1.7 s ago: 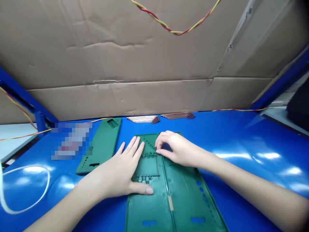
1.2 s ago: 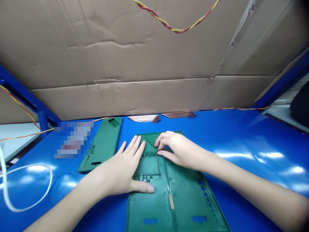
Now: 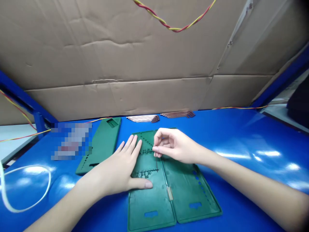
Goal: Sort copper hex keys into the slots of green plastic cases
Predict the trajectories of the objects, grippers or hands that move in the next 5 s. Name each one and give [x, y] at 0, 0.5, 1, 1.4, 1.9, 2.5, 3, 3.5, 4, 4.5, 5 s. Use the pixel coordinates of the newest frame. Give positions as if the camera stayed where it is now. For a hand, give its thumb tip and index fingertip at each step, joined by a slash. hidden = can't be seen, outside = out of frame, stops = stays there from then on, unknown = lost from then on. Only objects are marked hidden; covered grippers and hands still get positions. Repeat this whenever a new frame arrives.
green plastic hex key case: [167, 175] [167, 175] [167, 175] [167, 175] [167, 175] [167, 175] [166, 175] [150, 179] [154, 170] [155, 168] [115, 159]
small thin copper hex key: [156, 160] [164, 131] [178, 120] [179, 118] [179, 118] hidden hidden hidden hidden hidden hidden
left hand: [153, 186]/[142, 142] [152, 186]/[141, 141] [152, 185]/[141, 141] [152, 185]/[141, 142] [152, 186]/[140, 142] [152, 185]/[141, 140] [153, 183]/[144, 140] [136, 142]/[133, 127] [146, 164]/[135, 136] [154, 222]/[153, 163] [99, 202]/[116, 179]
right hand: [152, 152]/[158, 146] [167, 120]/[172, 118] [186, 119]/[182, 119] [185, 118]/[181, 120] [187, 120]/[182, 121] [188, 120]/[181, 118] [172, 123]/[174, 129] [161, 134]/[151, 120] [160, 147]/[152, 132] [160, 144]/[155, 127] [134, 134]/[132, 117]

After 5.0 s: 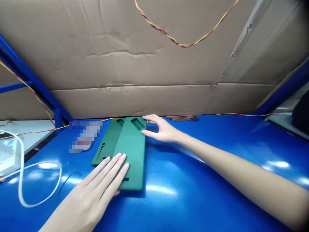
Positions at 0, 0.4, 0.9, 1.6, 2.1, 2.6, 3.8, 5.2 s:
green plastic hex key case: [129, 151] [113, 141] [114, 141] [116, 140] [141, 157] [162, 159] [179, 164] [175, 154]
left hand: [115, 188]/[130, 168] [95, 168]/[110, 154] [160, 157]/[156, 138] [127, 140]/[120, 125] [153, 162]/[146, 139] [146, 163]/[149, 138] [155, 174]/[157, 142] [160, 155]/[155, 135]
right hand: [143, 133]/[141, 118] [127, 131]/[126, 120] [166, 155]/[162, 136] [168, 153]/[163, 136] [168, 147]/[165, 132] [171, 148]/[166, 134] [178, 155]/[160, 160] [174, 162]/[173, 143]

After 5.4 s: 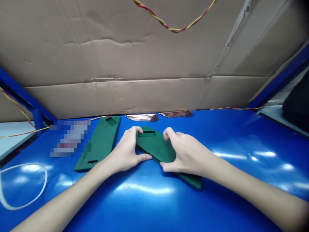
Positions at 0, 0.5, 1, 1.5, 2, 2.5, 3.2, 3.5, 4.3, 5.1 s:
green plastic hex key case: [167, 154] [166, 155] [167, 154] [166, 153] [165, 152] [164, 151] [165, 152] [166, 153] [173, 166] [170, 170]
left hand: [150, 156]/[144, 135] [150, 156]/[143, 135] [150, 155]/[143, 135] [153, 157]/[144, 129] [155, 158]/[142, 135] [154, 158]/[142, 135] [154, 158]/[141, 135] [155, 158]/[142, 134] [139, 163]/[141, 134] [140, 174]/[140, 137]
right hand: [166, 162]/[167, 144] [166, 163]/[167, 148] [164, 163]/[166, 149] [166, 164]/[166, 143] [163, 162]/[166, 146] [164, 162]/[164, 147] [162, 158]/[163, 143] [161, 156]/[164, 142] [193, 146]/[181, 121] [184, 127]/[177, 124]

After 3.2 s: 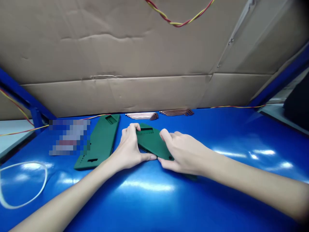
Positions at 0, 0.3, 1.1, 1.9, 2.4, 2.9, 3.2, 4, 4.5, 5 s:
green plastic hex key case: [165, 150] [167, 151] [174, 165] [171, 169] stops
largest copper hex key: hidden hidden hidden hidden hidden hidden hidden [144, 133] [145, 138] [142, 144]
left hand: [155, 156]/[142, 133] [155, 156]/[142, 133] [139, 161]/[141, 133] [141, 172]/[141, 135] [139, 174]/[141, 136] [139, 173]/[141, 135] [140, 173]/[141, 136] [141, 139]/[139, 136] [134, 142]/[123, 149] [138, 161]/[122, 177]
right hand: [162, 157]/[164, 141] [161, 155]/[165, 141] [194, 145]/[183, 120] [184, 125]/[177, 123] [175, 111]/[171, 111] [174, 112]/[174, 112] [175, 112]/[174, 111] [154, 133]/[149, 134] [157, 135]/[162, 138] [150, 127]/[152, 124]

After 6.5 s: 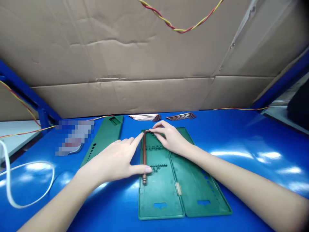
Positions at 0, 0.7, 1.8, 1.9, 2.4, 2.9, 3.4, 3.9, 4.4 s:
large copper hex key: hidden hidden hidden hidden [178, 117] [161, 128] [153, 141] [150, 148] [149, 156]
left hand: [152, 169]/[144, 135] [151, 173]/[145, 137] [145, 176]/[143, 133] [145, 176]/[143, 133] [145, 176]/[143, 133] [148, 148]/[145, 129] [145, 151]/[137, 156] [146, 165]/[134, 173] [157, 175]/[143, 163]
right hand: [155, 133]/[148, 131] [158, 134]/[146, 133] [185, 117]/[181, 114] [185, 117]/[181, 116] [184, 116]/[184, 116] [171, 129]/[170, 127] [160, 134]/[164, 129] [155, 132]/[155, 131] [154, 134]/[152, 132]

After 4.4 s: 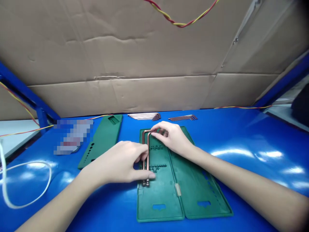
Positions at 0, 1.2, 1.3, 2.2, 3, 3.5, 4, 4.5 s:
medium copper hex key: hidden hidden hidden hidden [180, 110] [158, 151] [150, 155] [151, 156]
left hand: [155, 177]/[141, 164] [155, 170]/[148, 137] [155, 170]/[148, 137] [149, 165]/[146, 132] [148, 168]/[146, 132] [148, 176]/[145, 133] [151, 173]/[146, 134] [152, 172]/[148, 134]
right hand: [153, 134]/[151, 132] [157, 134]/[147, 134] [158, 135]/[147, 134] [186, 115]/[182, 113] [187, 110]/[188, 108] [164, 139]/[161, 135] [152, 142]/[149, 132] [157, 135]/[149, 136]

